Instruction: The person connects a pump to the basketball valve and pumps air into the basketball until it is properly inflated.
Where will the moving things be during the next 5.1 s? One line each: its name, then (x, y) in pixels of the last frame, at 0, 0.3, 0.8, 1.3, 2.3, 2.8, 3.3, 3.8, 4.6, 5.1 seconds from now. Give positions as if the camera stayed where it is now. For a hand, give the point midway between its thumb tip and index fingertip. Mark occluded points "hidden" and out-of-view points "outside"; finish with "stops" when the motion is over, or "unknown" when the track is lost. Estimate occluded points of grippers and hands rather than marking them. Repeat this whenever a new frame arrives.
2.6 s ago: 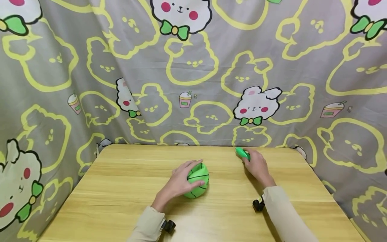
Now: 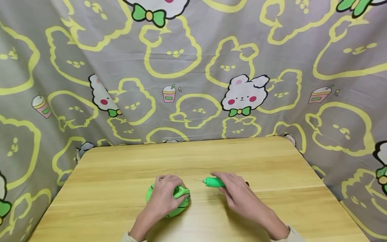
green hand pump with black plunger: (223, 183) (221, 184) (222, 188) (221, 189) (218, 188) (215, 189) (214, 189) (211, 188) (205, 189) (205, 189)
right hand: (217, 184) (212, 185) (213, 189) (212, 192) (209, 192) (206, 192) (204, 192) (200, 193) (193, 194) (193, 191)

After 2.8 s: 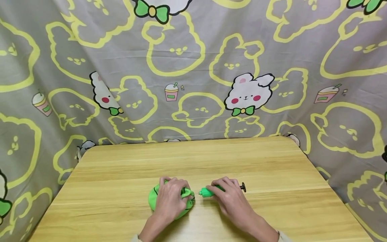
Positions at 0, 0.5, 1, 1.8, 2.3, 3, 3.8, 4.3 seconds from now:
green mini basketball: (171, 200) (171, 201) (170, 201) (169, 202) (168, 198) (151, 168) (157, 165) (157, 168)
green hand pump with black plunger: (219, 190) (217, 190) (214, 190) (208, 190) (208, 190) (189, 179) stops
left hand: (190, 197) (189, 196) (187, 196) (186, 197) (186, 192) (171, 172) (190, 179) (200, 186)
right hand: (209, 193) (207, 193) (203, 194) (196, 195) (196, 191) (201, 187) stops

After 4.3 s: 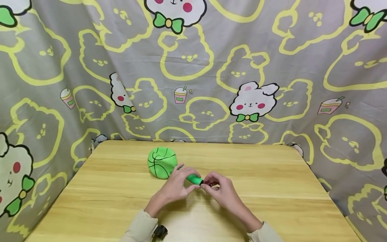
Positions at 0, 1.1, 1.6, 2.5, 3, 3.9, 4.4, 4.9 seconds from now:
green hand pump with black plunger: (190, 177) (188, 172) (185, 171) (189, 176) (189, 175) (183, 172) stops
left hand: (200, 183) (198, 176) (198, 173) (201, 180) (202, 180) (195, 175) (193, 175) (195, 178)
right hand: (203, 186) (228, 185) (230, 182) (210, 184) (206, 184) (224, 185) (222, 183) (210, 183)

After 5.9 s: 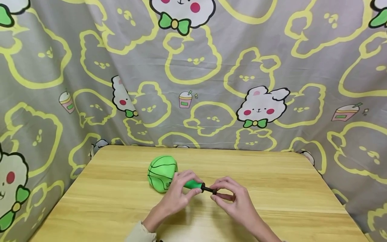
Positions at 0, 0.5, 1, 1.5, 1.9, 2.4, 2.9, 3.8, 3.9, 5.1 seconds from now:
left hand: (203, 190) (199, 185) (199, 184) (200, 185) (202, 188) (204, 192) (200, 187) (197, 184) (197, 184) (201, 189)
right hand: (212, 195) (223, 195) (234, 194) (228, 193) (219, 194) (210, 195) (216, 193) (233, 194) (233, 194) (209, 193)

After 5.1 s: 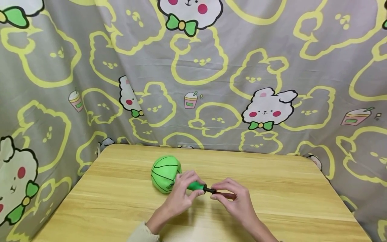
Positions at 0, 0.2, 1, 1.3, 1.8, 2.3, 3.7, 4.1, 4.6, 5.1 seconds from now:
green hand pump with black plunger: (193, 185) (193, 185) (189, 180) stops
left hand: (205, 191) (206, 191) (200, 185) (199, 183) (198, 181) (196, 183) (199, 187) (197, 186) stops
right hand: (213, 194) (212, 194) (226, 194) (233, 193) (234, 190) (225, 189) (212, 192) (225, 194) (232, 196) (224, 191)

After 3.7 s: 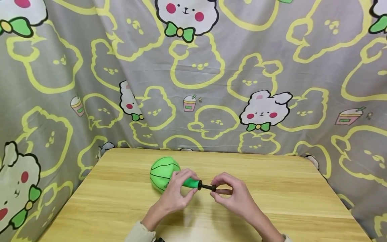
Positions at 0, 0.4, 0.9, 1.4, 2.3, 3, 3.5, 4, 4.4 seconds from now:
right hand: (211, 192) (224, 194) (231, 195) (224, 190) (203, 188) (216, 192) (227, 193) (224, 193) (214, 190)

